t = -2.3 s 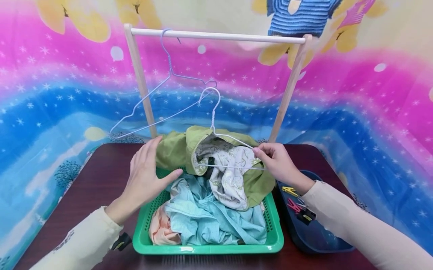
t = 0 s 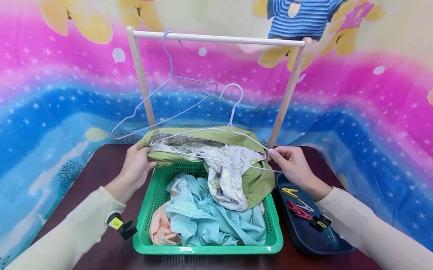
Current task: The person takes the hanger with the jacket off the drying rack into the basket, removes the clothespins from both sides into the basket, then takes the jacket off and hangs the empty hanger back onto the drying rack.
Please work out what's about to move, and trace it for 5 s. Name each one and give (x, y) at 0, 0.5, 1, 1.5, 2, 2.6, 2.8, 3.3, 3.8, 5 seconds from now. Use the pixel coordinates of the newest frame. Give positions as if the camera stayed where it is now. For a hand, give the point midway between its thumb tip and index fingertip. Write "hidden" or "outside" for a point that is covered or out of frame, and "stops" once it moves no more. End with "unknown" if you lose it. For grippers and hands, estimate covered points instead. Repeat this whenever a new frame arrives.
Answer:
white wire hanger: (227, 140) (228, 140) (229, 137) (250, 131) (244, 127) (234, 131) (235, 132) (245, 125) (257, 115) (271, 86)
left hand: (150, 140) (151, 144) (157, 149) (161, 159) (173, 191) (188, 204) (187, 200) (186, 189) stops
right hand: (272, 156) (273, 156) (273, 156) (291, 155) (283, 151) (275, 153) (276, 153) (287, 146) (297, 137) (306, 110)

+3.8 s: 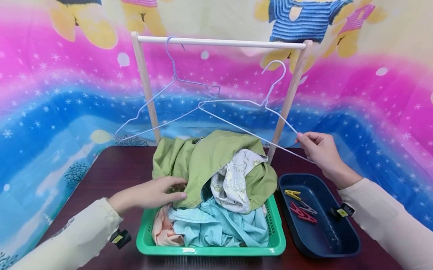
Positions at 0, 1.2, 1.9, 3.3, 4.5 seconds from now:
white wire hanger: (259, 117) (273, 88) (267, 90) (267, 94) (268, 94)
left hand: (189, 189) (189, 190) (189, 189) (189, 167) (183, 141)
right hand: (299, 138) (308, 111) (301, 111) (291, 111) (250, 140)

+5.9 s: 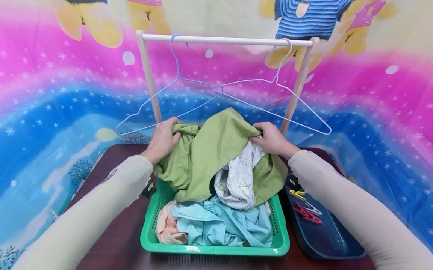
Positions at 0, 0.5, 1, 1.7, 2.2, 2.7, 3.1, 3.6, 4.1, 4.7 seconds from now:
green jacket with patterned white lining: (219, 157) (218, 159) (213, 182) (213, 181) (214, 179) (213, 179) (214, 184) stops
left hand: (182, 129) (178, 134) (198, 180) (205, 206) (204, 213) (206, 209) (202, 189) (183, 146) (178, 140) (185, 141)
right hand: (252, 137) (256, 143) (239, 183) (232, 214) (233, 216) (233, 213) (235, 196) (251, 146) (260, 144) (253, 155)

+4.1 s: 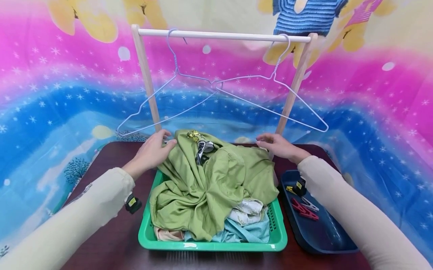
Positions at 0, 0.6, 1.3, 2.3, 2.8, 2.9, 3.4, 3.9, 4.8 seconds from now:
left hand: (176, 137) (183, 139) (179, 149) (181, 139) (186, 155) (188, 164) (205, 195) (208, 204) (191, 142)
right hand: (258, 141) (251, 153) (251, 161) (254, 143) (242, 159) (240, 165) (228, 188) (227, 199) (241, 159)

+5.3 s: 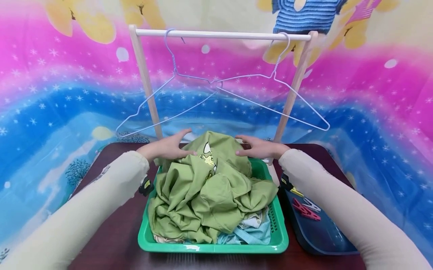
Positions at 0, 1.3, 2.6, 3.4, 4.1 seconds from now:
green jacket with patterned white lining: (210, 188) (210, 186) (212, 195) stops
left hand: (196, 140) (191, 136) (206, 173) (208, 185) (224, 161)
right hand: (237, 145) (237, 142) (230, 171) (224, 186) (228, 198)

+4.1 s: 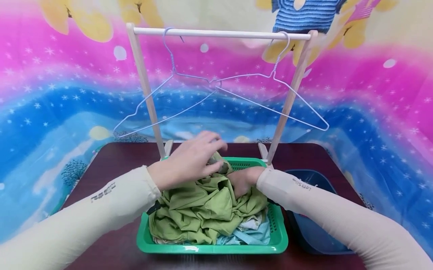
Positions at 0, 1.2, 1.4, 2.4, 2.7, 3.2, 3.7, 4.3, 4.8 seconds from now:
left hand: (224, 162) (202, 203) (202, 203) (202, 208) (201, 199) (196, 186) (185, 170) (169, 166) (158, 170)
right hand: (227, 198) (229, 211) (229, 210) (229, 210) (231, 202) (236, 189) (245, 177) (262, 173) (270, 176)

